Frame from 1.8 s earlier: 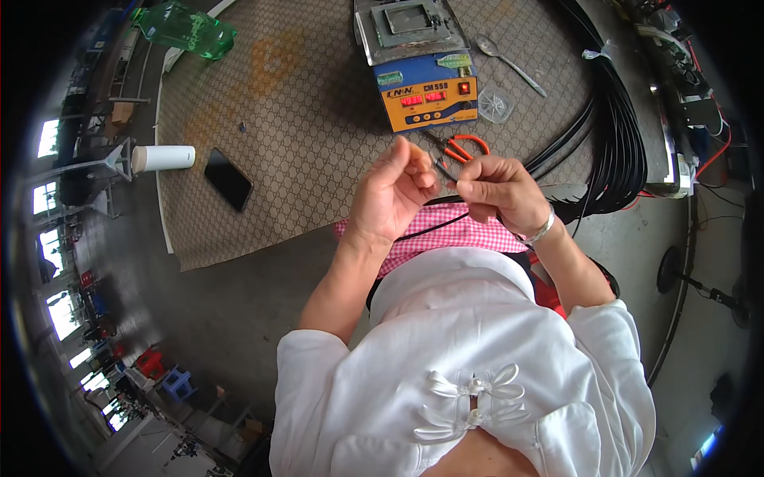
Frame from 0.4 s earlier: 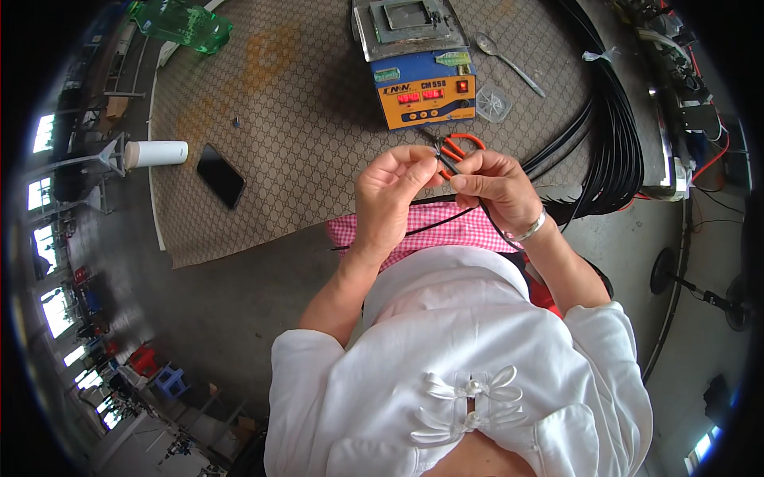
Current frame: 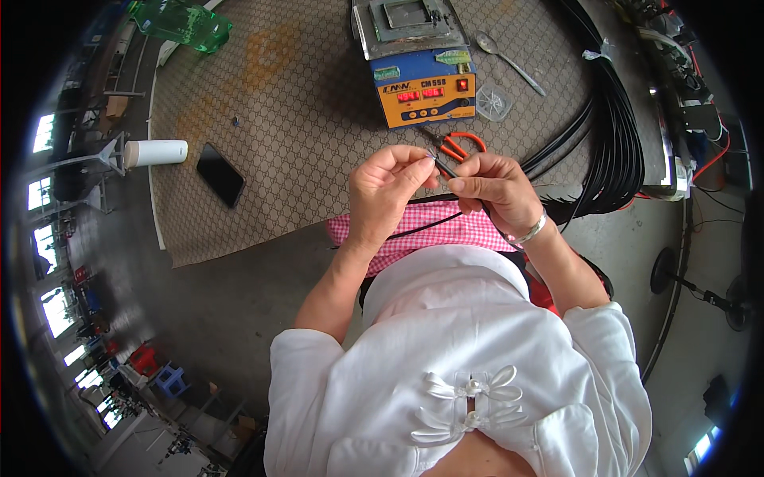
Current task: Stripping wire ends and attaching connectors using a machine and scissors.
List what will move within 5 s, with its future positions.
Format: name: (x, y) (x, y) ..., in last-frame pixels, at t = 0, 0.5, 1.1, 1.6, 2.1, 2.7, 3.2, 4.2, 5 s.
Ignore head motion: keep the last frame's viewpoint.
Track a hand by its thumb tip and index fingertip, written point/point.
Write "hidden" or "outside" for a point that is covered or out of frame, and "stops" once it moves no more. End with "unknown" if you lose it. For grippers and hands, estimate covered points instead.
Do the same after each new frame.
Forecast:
left hand: (426, 162)/(429, 157) (423, 159)/(430, 155) (414, 153)/(426, 156) (416, 157)/(427, 160) (411, 150)/(421, 158) (413, 149)/(419, 149) (411, 138)/(423, 140) (419, 162)/(432, 160) (418, 162)/(429, 161)

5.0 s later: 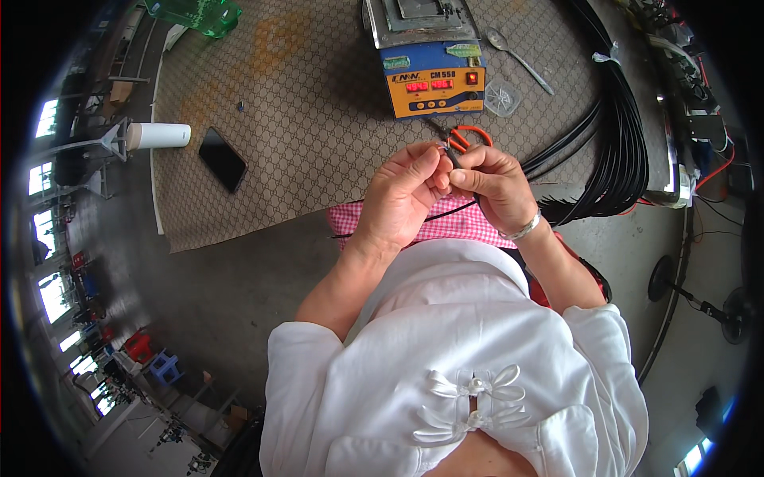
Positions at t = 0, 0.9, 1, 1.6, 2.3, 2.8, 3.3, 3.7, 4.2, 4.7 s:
black cable: (456, 162) (454, 162) (454, 162) (454, 163) (453, 165) (458, 164) (461, 163) (461, 160) (520, 98) (521, 97)
right hand: (459, 173)/(461, 166) (457, 174)/(461, 166) (457, 174)/(461, 166) (455, 174)/(461, 164) (458, 176)/(460, 169) (473, 166)/(463, 175) (475, 163)/(464, 176) (475, 160)/(465, 173) (527, 104)/(527, 99) (532, 96)/(531, 98)

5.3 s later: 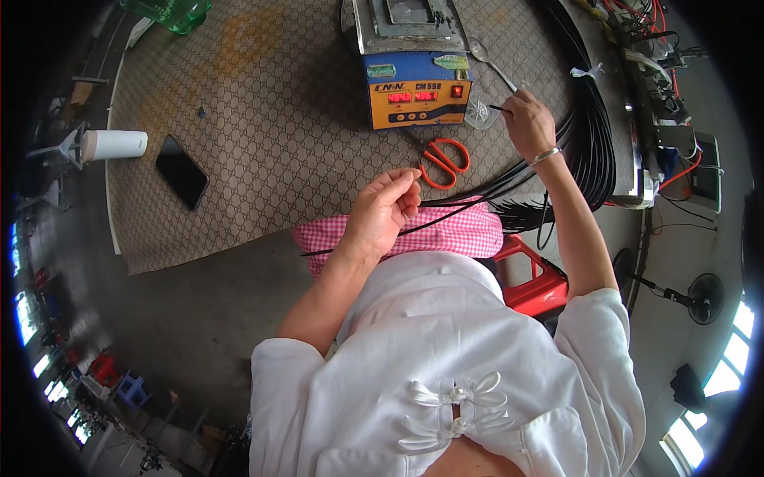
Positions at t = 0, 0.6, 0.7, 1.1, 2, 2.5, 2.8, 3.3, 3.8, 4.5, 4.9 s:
black cable: (501, 110) (499, 73) (491, 55) (516, 123) (516, 120) (515, 120) (519, 118) (549, 124) (547, 124) (535, 115) (505, 116)
left hand: (406, 175)/(416, 172) (402, 176)/(410, 174) (400, 176)/(408, 174) (395, 175)/(402, 174) (393, 174)/(399, 173) (394, 175)/(400, 174) (394, 175)/(400, 173) (395, 176)/(401, 175) (396, 176)/(402, 175) (397, 175)/(405, 174) (380, 120)/(397, 120)
right hand: (508, 110)/(508, 110) (505, 79)/(507, 72) (496, 60)/(498, 55) (456, 14)/(457, 12) (447, 11)/(448, 11) (447, 15)/(449, 15) (449, 10)/(449, 9) (448, 9)/(446, 10) (443, 10)/(443, 11) (457, 10)/(451, 12) (457, 29)/(442, 30)

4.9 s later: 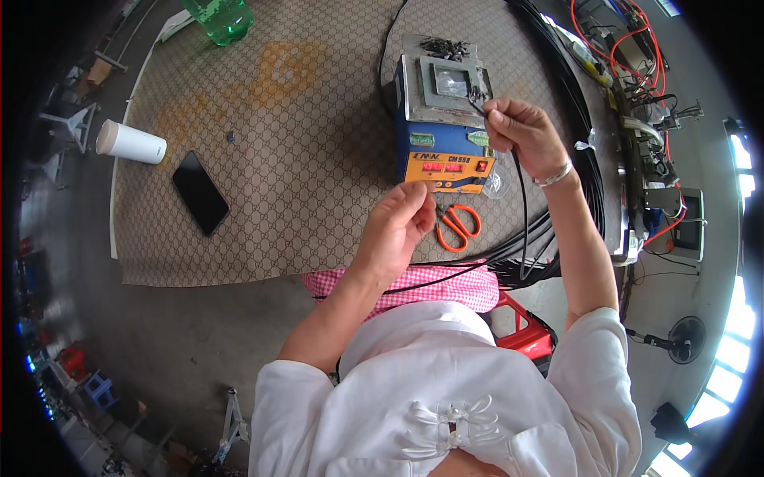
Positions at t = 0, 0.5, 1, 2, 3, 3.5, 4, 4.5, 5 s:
black cable: (524, 197) (508, 209) (522, 203) hidden (495, 229) (496, 244) (492, 256) (498, 268) (498, 276)
left hand: (417, 187)/(430, 189) (432, 141)/(460, 154) (433, 147)/(454, 159) (430, 169)/(446, 175) (438, 171)/(452, 171) (439, 169)/(452, 183) (444, 179)/(457, 190) (459, 203)/(472, 197) (482, 220)/(482, 208)
right hand: (496, 112)/(482, 109) (484, 138)/(471, 135) (484, 124)/(475, 118) unknown

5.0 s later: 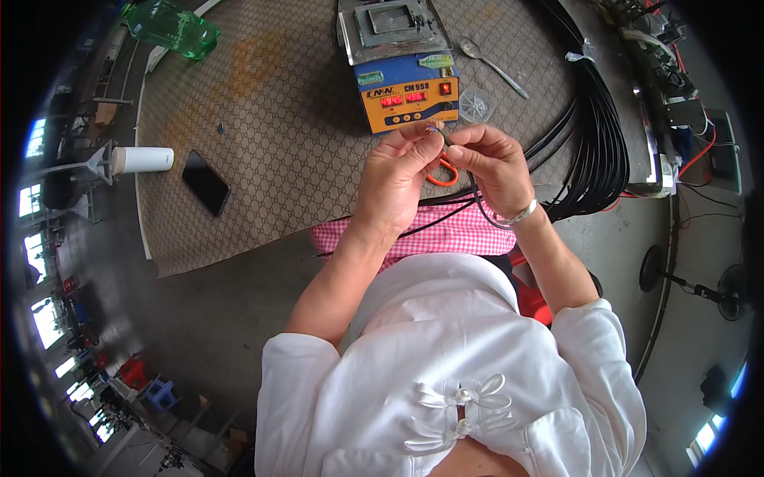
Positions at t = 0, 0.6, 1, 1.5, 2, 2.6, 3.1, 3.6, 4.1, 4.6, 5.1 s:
black cable: (476, 198) (481, 210) (502, 217) (456, 223) (436, 227) (439, 228) (435, 228) (432, 226) (449, 224) (611, 232) (573, 222)
orange-handled scissors: (443, 171) (443, 171) (443, 171) (425, 152) (461, 177) (460, 181) (458, 181) (448, 172) (430, 154) stops
black cable: (420, 228) (420, 228) (420, 228) (420, 228) (420, 228) (420, 228) (420, 228) (420, 228) (420, 228) (440, 220) (452, 230)
left hand: (434, 136)/(434, 125) (435, 142)/(433, 133) (457, 149)/(454, 143) (410, 164)/(413, 153) (407, 169)/(414, 157) (413, 171)/(419, 162) (410, 170)/(417, 160) (412, 172)/(417, 162) (422, 163)/(420, 157) (440, 226)/(438, 217) (444, 239)/(443, 228)
right hand: (457, 149)/(454, 139) (453, 161)/(451, 151) (471, 167)/(464, 160) (440, 163)/(432, 146) (452, 174)/(432, 176) (446, 181)/(432, 189) (444, 180)/(430, 186) (434, 176)/(434, 169) (437, 196)/(431, 203) (533, 243)/(539, 241) (472, 226)/(472, 213)

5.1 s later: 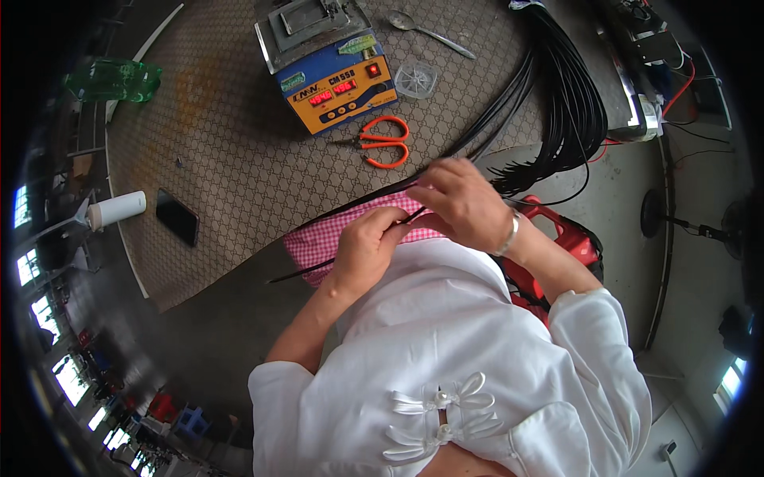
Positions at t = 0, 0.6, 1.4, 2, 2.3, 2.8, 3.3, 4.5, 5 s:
black cable: (408, 218) (385, 207) (375, 203) (377, 194) (381, 199) (381, 186) (382, 179) (377, 179) (376, 182)
left hand: (405, 228)/(402, 216) (375, 215)/(373, 205) (363, 204)/(355, 208) (358, 193)/(362, 182) (362, 187)/(360, 186) (361, 181)/(364, 174) (358, 171)/(366, 165) (357, 175)/(360, 171) (357, 170)/(368, 171)
right hand: (429, 209)/(426, 195) (398, 219)/(397, 205) (395, 211)/(395, 200) (392, 200)/(393, 193) (387, 202)/(392, 200) (394, 188)/(395, 192) (395, 176)/(387, 187) (393, 180)/(394, 185) (384, 180)/(383, 184)

